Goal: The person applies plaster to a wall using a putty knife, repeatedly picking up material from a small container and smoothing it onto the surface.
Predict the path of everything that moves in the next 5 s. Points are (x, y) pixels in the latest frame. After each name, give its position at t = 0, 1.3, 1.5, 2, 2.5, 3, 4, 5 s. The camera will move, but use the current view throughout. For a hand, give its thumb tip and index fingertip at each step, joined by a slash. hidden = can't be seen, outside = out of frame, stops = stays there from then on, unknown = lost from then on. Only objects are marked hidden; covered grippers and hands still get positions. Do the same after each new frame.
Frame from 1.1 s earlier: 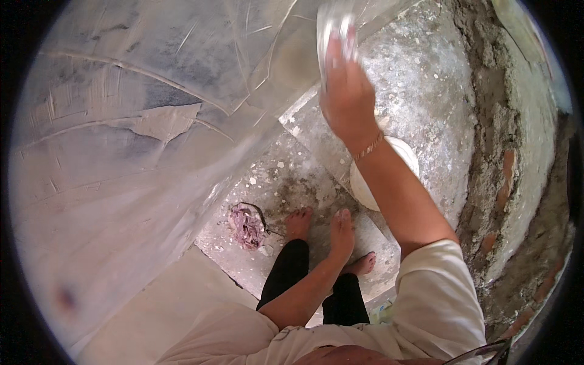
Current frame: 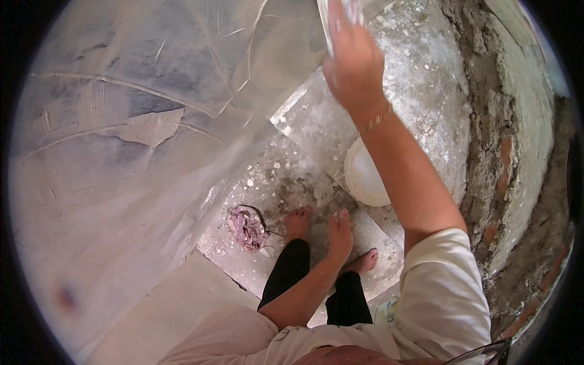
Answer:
plaster-covered putty knife: (338, 16) (330, 68) (379, 36) (354, 32) (369, 43) (322, 78) (269, 109) (254, 134)
left hand: (343, 212)/(347, 220) (343, 215)/(341, 214) (350, 214)/(347, 214) (351, 214)/(351, 215) (349, 215)/(348, 214) (353, 216)/(350, 210) (363, 224)/(358, 218) (358, 226)/(352, 217)
right hand: (342, 40)/(338, 3) (339, 81)/(344, 50) (372, 48)/(376, 30) (348, 50)/(369, 22) (370, 59)/(361, 45) (332, 96)/(333, 83) (277, 123)/(280, 91) (274, 156)/(273, 121)

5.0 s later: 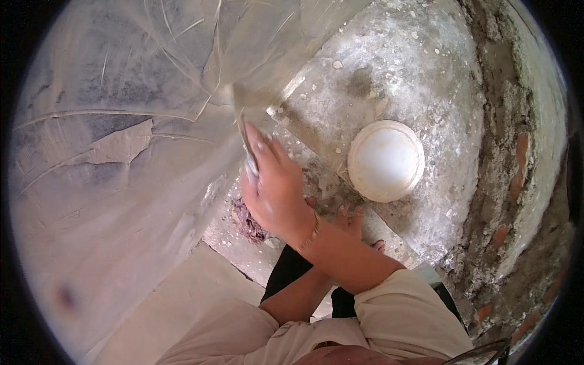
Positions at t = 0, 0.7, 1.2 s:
plaster-covered putty knife: (245, 132) (299, 43) (283, 107)
left hand: (364, 220)/(359, 210) (357, 207)/(349, 202) (362, 207)/(355, 203)
right hand: (268, 155)/(265, 117) (326, 53)/(309, 50) (274, 115)/(274, 106)

